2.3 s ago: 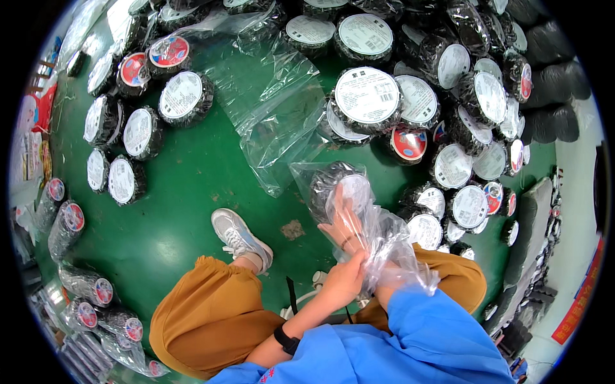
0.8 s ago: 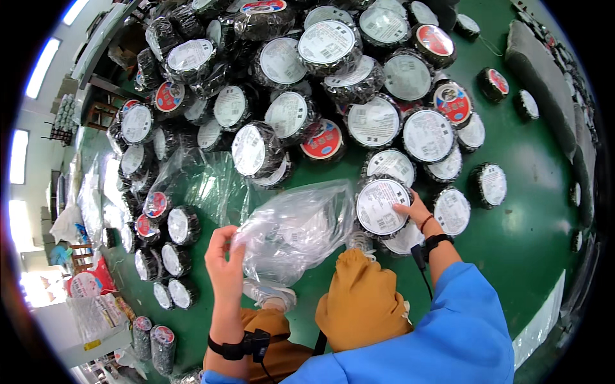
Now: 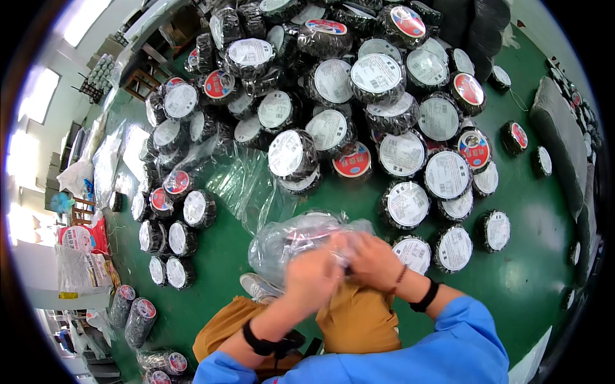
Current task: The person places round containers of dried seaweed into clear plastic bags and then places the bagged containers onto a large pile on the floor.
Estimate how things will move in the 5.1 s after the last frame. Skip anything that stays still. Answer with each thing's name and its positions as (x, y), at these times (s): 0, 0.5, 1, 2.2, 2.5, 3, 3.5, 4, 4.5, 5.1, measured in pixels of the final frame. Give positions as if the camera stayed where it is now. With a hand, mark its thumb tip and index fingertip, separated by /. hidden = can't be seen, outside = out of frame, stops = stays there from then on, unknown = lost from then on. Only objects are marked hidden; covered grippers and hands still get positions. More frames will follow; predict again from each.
clear plastic bag: (303, 248) (328, 235) (323, 231) (350, 252) (326, 229) (315, 208) (342, 227) (283, 225) (295, 251) (247, 218)
round seaweed pack, white label: (312, 240) (311, 232) (323, 223) hidden hidden hidden hidden hidden hidden hidden
round seaweed pack, white label: (410, 255) (410, 255) (401, 261) (303, 236) (340, 214) (340, 198) hidden hidden hidden hidden
round seaweed pack, white label: (447, 175) (447, 175) (447, 175) (447, 175) (447, 175) (454, 178) (289, 263) (314, 218) hidden hidden
round seaweed pack, white label: (392, 112) (392, 112) (392, 112) (392, 112) (392, 112) (392, 112) (392, 112) (394, 114) (348, 170) (289, 237)
left hand: (334, 262)/(337, 242) (358, 287)/(369, 282) (269, 232)/(276, 216) (400, 331)/(426, 327) (256, 248)/(263, 249) (252, 205)/(259, 175) (287, 271)/(286, 205) (163, 238)/(145, 184) (196, 223)/(204, 145) (94, 222)/(74, 162)
right hand: (346, 263)/(341, 232) (332, 239)/(340, 225) (414, 270)/(423, 269) (321, 230)/(331, 201) (402, 231)/(391, 223) (461, 199)/(475, 193) (291, 239)/(288, 239) (393, 120)/(419, 129) (404, 233)/(445, 173) (409, 115)/(428, 103)

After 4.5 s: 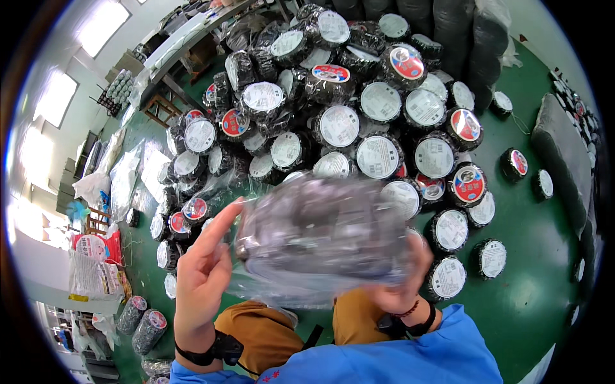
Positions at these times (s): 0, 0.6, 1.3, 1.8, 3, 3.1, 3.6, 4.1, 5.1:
clear plastic bag: (288, 283) (259, 257) (236, 235) (270, 285) (332, 363) (328, 333) (300, 297) outside (307, 309)
round seaweed pack, white label: (322, 235) (295, 266) hidden hidden hidden hidden hidden hidden hidden
round seaweed pack, white label: (378, 157) (378, 157) (380, 182) (298, 289) hidden hidden hidden hidden hidden
round seaweed pack, white label: (405, 236) (405, 236) (405, 236) (405, 236) (287, 319) (308, 295) (282, 302) hidden hidden
round seaweed pack, white label: (447, 278) (447, 278) (447, 278) (447, 278) (447, 278) (447, 278) (430, 266) (531, 257) hidden
left hand: (224, 262)/(229, 212) (153, 259)/(129, 214) (191, 250)/(174, 183) (131, 328)/(101, 301) outside/(197, 364) outside (146, 380)/(69, 294) outside/(288, 364) outside/(243, 369)
right hand: (373, 273)/(402, 232) (405, 156)/(425, 143) (390, 211)/(392, 182) (383, 206)/(380, 194) (309, 318)/(297, 307) (354, 348)/(342, 342) (441, 270)/(455, 269) (534, 324)/(586, 246) (502, 264)/(496, 238)

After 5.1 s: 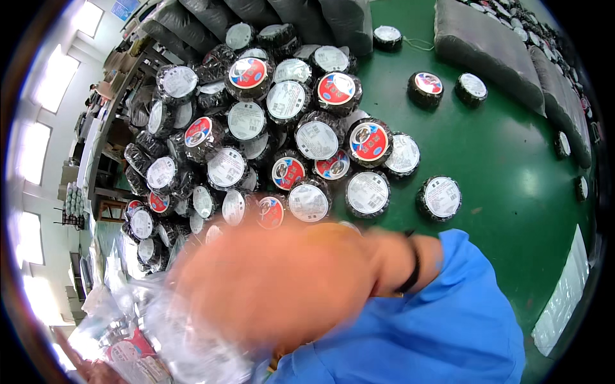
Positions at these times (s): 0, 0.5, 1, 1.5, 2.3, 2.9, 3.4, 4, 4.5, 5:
clear plastic bag: (163, 336) (201, 317) (209, 361) outside (170, 365) (208, 306) (200, 324) outside outside outside
round seaweed pack, white label: (367, 193) (359, 209) (59, 256) outside (207, 327) (201, 329) (200, 364) (214, 377) hidden hidden
round seaweed pack, red label: (369, 141) (369, 141) (369, 141) (369, 141) (369, 141) (369, 141) (360, 143) (119, 324) (215, 351) (183, 336)
left hand: (140, 376)/(132, 362) (125, 373)/(116, 347) (146, 382)/(107, 343) outside/(128, 374) outside/(103, 367) outside (108, 374)/(98, 359) (115, 368)/(85, 327) (133, 380)/(101, 351) (126, 364)/(116, 353)
right hand: (240, 301)/(206, 283) (364, 197)/(371, 186) (166, 258)/(132, 128) outside/(166, 379) (237, 382)/(190, 374) (249, 187)/(243, 138) (372, 143)/(390, 137) outside/(43, 203) outside/(146, 328) unknown

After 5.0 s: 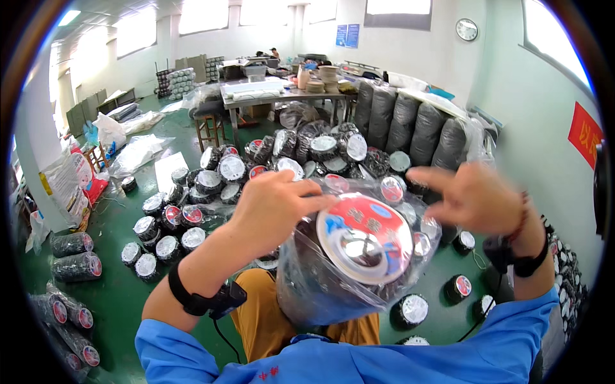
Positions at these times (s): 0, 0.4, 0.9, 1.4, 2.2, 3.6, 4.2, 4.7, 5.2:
clear plastic bag: (351, 259) (322, 248) (318, 255) (340, 261) (320, 260) (328, 273) (328, 268) (329, 264) (323, 268)
round seaweed pack, red label: (363, 240) (316, 250) (315, 258) (337, 260) (320, 254) (330, 269) (330, 259) (328, 255) (320, 266)
left hand: (297, 206)/(328, 200) (273, 184)/(290, 189) (280, 267)/(280, 203) (293, 212)/(314, 224) (262, 215)/(281, 213) (337, 257)/(346, 251) (338, 250)/(337, 239) (322, 241)/(323, 237) (301, 267)/(298, 275)
right hand: (417, 227)/(407, 181) (307, 291)/(277, 249) (304, 295)/(282, 254) (354, 272)/(342, 242) (370, 240)/(351, 263) (313, 248)/(297, 231) (345, 260)/(350, 250) (332, 240)/(324, 230) (344, 244)/(350, 247)

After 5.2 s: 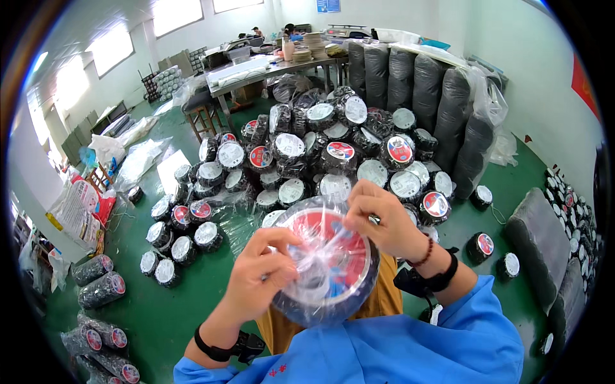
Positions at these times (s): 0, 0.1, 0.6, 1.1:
clear plastic bag: (323, 264) (317, 283) (319, 300) (317, 274)
round seaweed pack, red label: (323, 257) (319, 276) (319, 299) (316, 270)
left hand: (296, 269)/(296, 275) (293, 291)/(299, 304) (285, 328)/(286, 336) (320, 282)/(313, 272)
right hand: (345, 231)/(352, 233) (349, 282)/(357, 282) (353, 278)/(363, 279) (331, 265)/(328, 253)

